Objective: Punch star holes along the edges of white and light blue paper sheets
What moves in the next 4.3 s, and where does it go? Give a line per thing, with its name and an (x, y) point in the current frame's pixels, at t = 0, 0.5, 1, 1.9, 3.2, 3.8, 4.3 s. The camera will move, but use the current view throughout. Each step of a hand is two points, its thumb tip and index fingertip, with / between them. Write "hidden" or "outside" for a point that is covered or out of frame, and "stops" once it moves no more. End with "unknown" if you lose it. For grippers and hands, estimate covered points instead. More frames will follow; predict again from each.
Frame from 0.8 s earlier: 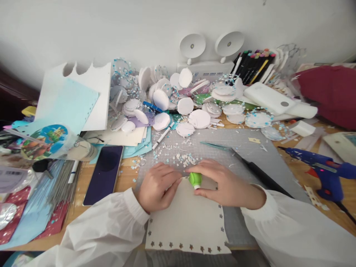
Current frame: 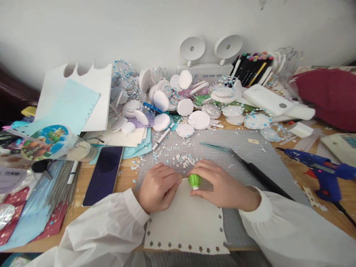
white paper sheet with star holes: (186, 219) (184, 216) (180, 222) (179, 219) (178, 225) (178, 222) (184, 218)
left hand: (179, 182)/(184, 183) (184, 187)/(188, 177) (191, 190)/(186, 175) (191, 193)/(183, 167) (197, 206)/(188, 171) (190, 192)/(184, 172) (192, 194)/(183, 178)
right hand: (191, 192)/(191, 181) (191, 183)/(190, 177) (190, 186)/(191, 188) (189, 189)/(189, 179) (188, 193)/(189, 184) (187, 192)/(186, 179) (188, 185)/(189, 180)

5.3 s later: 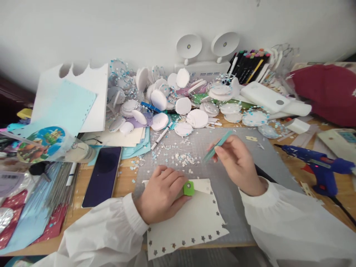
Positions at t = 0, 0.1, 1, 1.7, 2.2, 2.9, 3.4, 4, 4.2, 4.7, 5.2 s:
small green star punch: (189, 188) (188, 188) (190, 189) (190, 189) (190, 189) (189, 189) (189, 186) (186, 185) (186, 184) (190, 176) (191, 178)
white paper sheet with star holes: (185, 218) (185, 217) (185, 219) (185, 218) (185, 218) (185, 218) (185, 218) (183, 219) (180, 222) stops
teal tweezers: (218, 146) (212, 157) (204, 170) (203, 166) (204, 166) (198, 165) (213, 149) (213, 141) stops
left hand: (190, 194)/(190, 182) (190, 193)/(189, 182) (192, 194)/(190, 182) (192, 193)/(190, 183) (192, 193)/(189, 182) (192, 193)/(189, 182) (191, 192)/(190, 180) (192, 193)/(187, 178) (189, 192)/(184, 180) (174, 181)/(184, 175) (174, 183)/(186, 176)
right hand: (216, 148)/(215, 147) (211, 158)/(210, 156) (200, 177)/(201, 174) (198, 171)/(200, 171) (199, 170)/(201, 169) (195, 163)/(198, 165) (209, 151)/(210, 149) (211, 158)/(209, 143) (192, 203)/(184, 177) (192, 187)/(189, 171) (190, 191)/(187, 176)

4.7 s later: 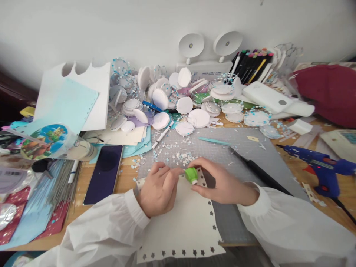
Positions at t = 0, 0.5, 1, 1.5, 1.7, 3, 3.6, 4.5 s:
small green star punch: (191, 175) (192, 177) (192, 178) (193, 177) (193, 177) (193, 169) (193, 176) (189, 182)
left hand: (175, 180)/(185, 174) (174, 182)/(187, 175) (174, 183)/(187, 175) (177, 183)/(188, 176) (189, 193)/(189, 174) (198, 190)/(184, 164) (186, 188)/(185, 178) (191, 193)/(194, 174)
right hand: (193, 187)/(190, 171) (191, 190)/(188, 176) (191, 190)/(186, 174) (190, 187)/(189, 177) (191, 186)/(188, 175) (192, 182)/(190, 168) (189, 187)/(192, 174) (203, 178)/(197, 185)

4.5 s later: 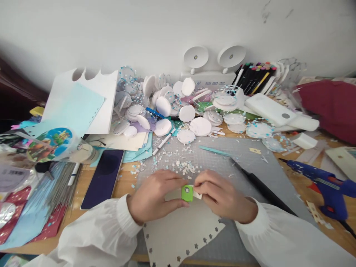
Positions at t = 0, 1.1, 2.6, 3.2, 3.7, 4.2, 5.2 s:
teal tweezers: (216, 151) (208, 176) (209, 188) (207, 179) (213, 179) (205, 178) (216, 196)
left hand: (190, 205)/(193, 185) (185, 195)/(187, 183) stops
right hand: (203, 190)/(196, 197) (200, 183)/(200, 177) (198, 194)/(196, 185) (199, 182)/(202, 180) (201, 184)/(203, 178) (197, 181)/(201, 180) (203, 196)/(198, 193)

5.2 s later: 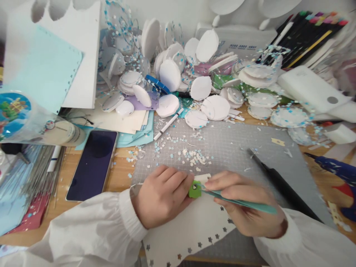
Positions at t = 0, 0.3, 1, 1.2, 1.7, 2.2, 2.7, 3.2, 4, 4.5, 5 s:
teal tweezers: (239, 202) (237, 208) (233, 188) (227, 176) (238, 160) (231, 185) (228, 174) (231, 180) (232, 187) (221, 172) (237, 157)
right hand: (219, 198)/(220, 201) (217, 199)/(215, 209) (216, 187)/(221, 190) (216, 178)/(222, 181) (231, 163)/(236, 160) (215, 189)/(220, 186) (217, 180)/(224, 177) (216, 184)/(223, 181) (213, 190)/(220, 185) (211, 174)/(220, 176) (229, 160)/(232, 156)

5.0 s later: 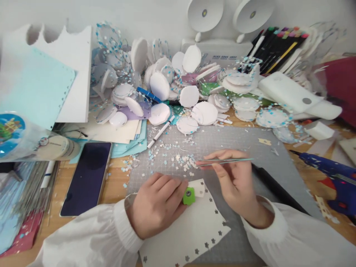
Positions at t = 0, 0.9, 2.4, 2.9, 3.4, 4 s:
small green star punch: (189, 196) (165, 259) outside hidden hidden hidden
white paper sheet with star holes: (183, 228) outside outside hidden hidden outside
teal tweezers: (224, 161) (219, 160) (222, 154) (222, 154) (222, 154) hidden
left hand: (188, 199)/(191, 184) outside/(173, 249) outside/(176, 265) unknown
right hand: (217, 164)/(219, 161) (217, 163)/(209, 162) (232, 228)/(247, 237) (239, 212)/(220, 195) (206, 216)/(198, 211) (52, 115)/(55, 115)

